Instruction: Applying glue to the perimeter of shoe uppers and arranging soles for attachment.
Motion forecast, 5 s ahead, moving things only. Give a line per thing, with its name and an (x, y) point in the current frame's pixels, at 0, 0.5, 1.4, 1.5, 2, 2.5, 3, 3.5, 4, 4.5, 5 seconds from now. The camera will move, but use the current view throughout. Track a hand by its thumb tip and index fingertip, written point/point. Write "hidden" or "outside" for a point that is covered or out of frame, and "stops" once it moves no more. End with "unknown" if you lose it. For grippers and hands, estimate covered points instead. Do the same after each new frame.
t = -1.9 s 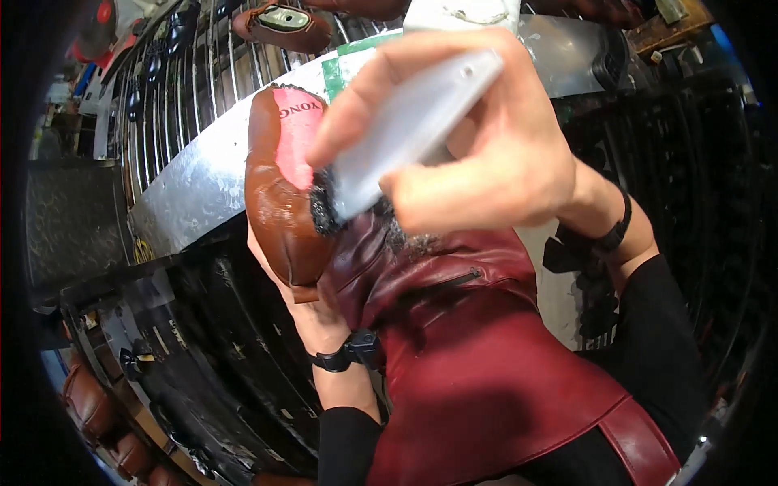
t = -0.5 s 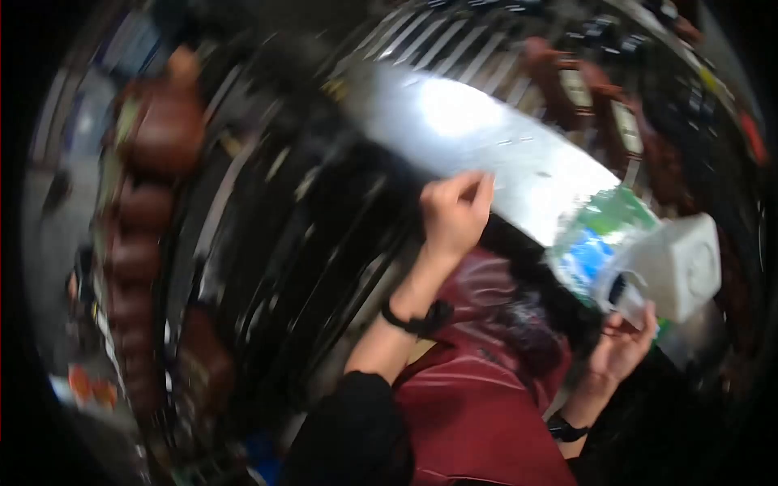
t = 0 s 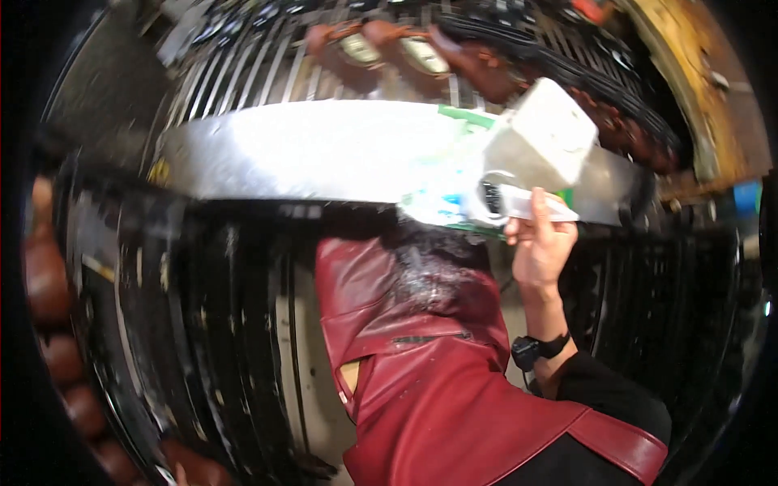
white-handled glue brush: (525, 203) (507, 211) (400, 146) (401, 149) (420, 345) (455, 299) (474, 171) (534, 213) (510, 194) (473, 329) (499, 287)
brown leather shoe upper: (197, 465) (292, 283) (368, 215) (367, 216) (378, 231) (381, 229) (359, 137) (385, 171) (434, 251) (421, 232) (407, 225)
left hand: (176, 466)/(177, 462) (249, 325)/(212, 313) (343, 252)/(341, 245) (342, 251)/(340, 244) (350, 241)/(341, 230) (360, 226)/(349, 194) (354, 183)/(348, 126) (318, 229)/(302, 179) (362, 286)/(362, 242) (348, 234)/(360, 208) (338, 197)/(365, 187)
right hand: (544, 195)/(536, 195) (510, 206)/(516, 204) (397, 134)/(394, 146) (399, 140)/(396, 152) (419, 348)/(412, 333) (440, 308)/(443, 293) (466, 192)/(456, 158) (529, 206)/(528, 205) (531, 180)/(517, 190) (464, 331)/(469, 320) (482, 300)/(486, 286)

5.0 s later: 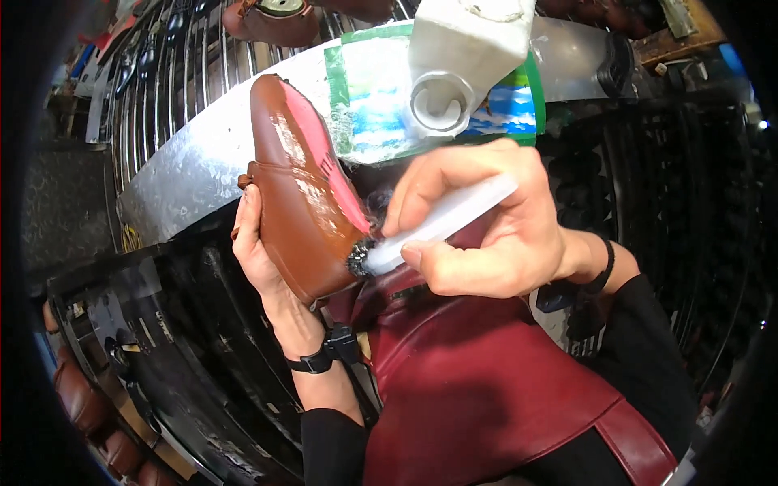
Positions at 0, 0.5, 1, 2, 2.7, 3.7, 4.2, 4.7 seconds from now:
white-handled glue brush: (432, 226) (343, 88) (402, 118) (466, 102) (442, 115) (311, 172) (357, 187) (336, 193)
brown leather shoe upper: (304, 192) (264, 195) (234, 122) (236, 39) stops
brown leather shoe upper: hidden hidden hidden outside (247, 309) (288, 222) (291, 215) (271, 183)
left hand: (252, 191)/(274, 167) (297, 187)/(294, 155) (200, 119)/(199, 109) outside (290, 333)/(270, 317) (284, 226)/(267, 216) (295, 208)/(255, 188) (255, 179)/(223, 138)
right hand: (412, 252)/(415, 229) (347, 80)/(316, 67) (416, 96)/(409, 112) (478, 78)/(467, 84) (451, 94)/(442, 110) (306, 160)/(310, 168) (353, 208)/(350, 204) (336, 222)/(301, 188)

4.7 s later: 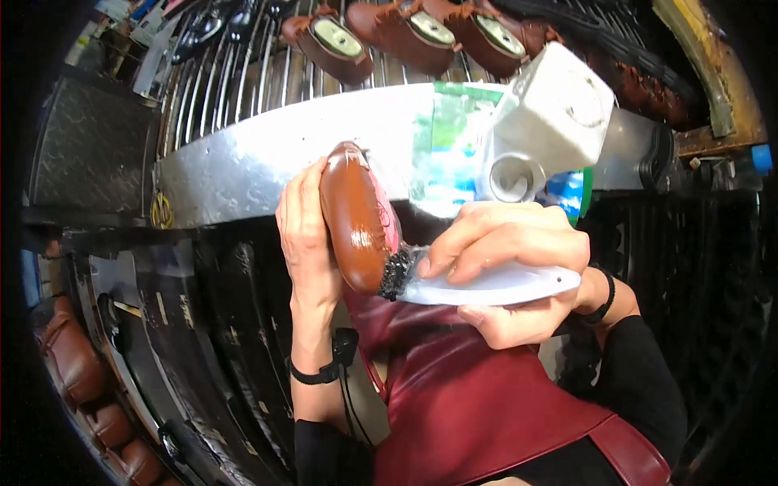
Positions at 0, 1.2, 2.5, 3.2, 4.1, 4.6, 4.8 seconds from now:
white-handled glue brush: (480, 282) (514, 196) (540, 222) (461, 199) (521, 176) (507, 184) (555, 192)
brown leather shoe upper: (359, 219) (415, 275) (397, 241) (331, 166) (306, 52) stops
brown leather shoe upper: hidden hidden hidden hidden outside outside (276, 465)
left hand: (339, 207)/(321, 159) (381, 298)/(376, 254) (451, 194)/(443, 148) (290, 156)/(278, 129) (217, 350)/(216, 346) (129, 389)/(123, 395) (94, 230)/(86, 229)
right hand: (469, 302)/(455, 272) (526, 180)/(519, 192) (510, 272)/(483, 219) (490, 178)/(478, 189) (552, 162)/(534, 164) (524, 168)/(516, 174) (554, 187)/(554, 183)

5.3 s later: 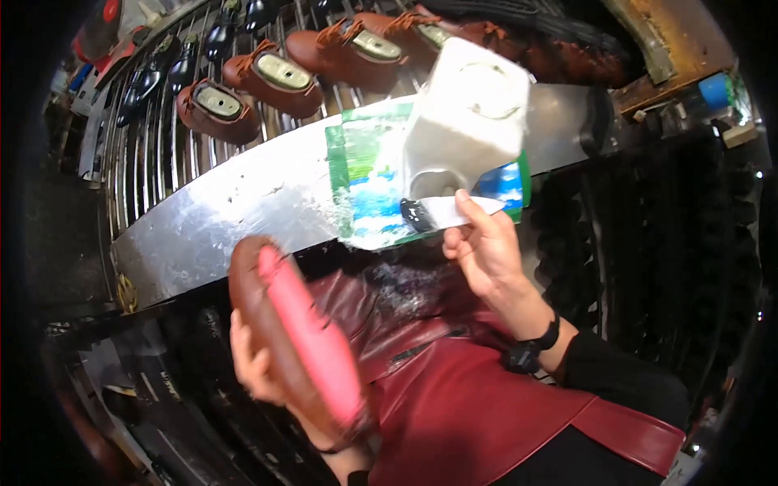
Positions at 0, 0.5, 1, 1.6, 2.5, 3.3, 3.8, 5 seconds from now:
white-handled glue brush: (447, 211) (331, 245) (339, 267) (371, 311) (340, 198) (411, 203) (424, 366) (312, 180)
brown leather shoe upper: (300, 340) (288, 286) (287, 303) (307, 323) (215, 204) (355, 300) (330, 304) (292, 279)
left hand: (284, 334)/(260, 345) (303, 310)/(288, 310) (295, 307)/(284, 305) (305, 296)/(275, 281) (256, 245)/(211, 198) (323, 347)/(300, 294) (280, 311)/(286, 278) (305, 288)/(286, 256)
right hand: (465, 191)/(456, 205) (325, 236)/(327, 240) (338, 258)/(336, 265) (365, 315)/(367, 313) (334, 215)/(328, 197) (432, 176)/(422, 189) (416, 376)/(416, 368) (322, 146)/(320, 152)

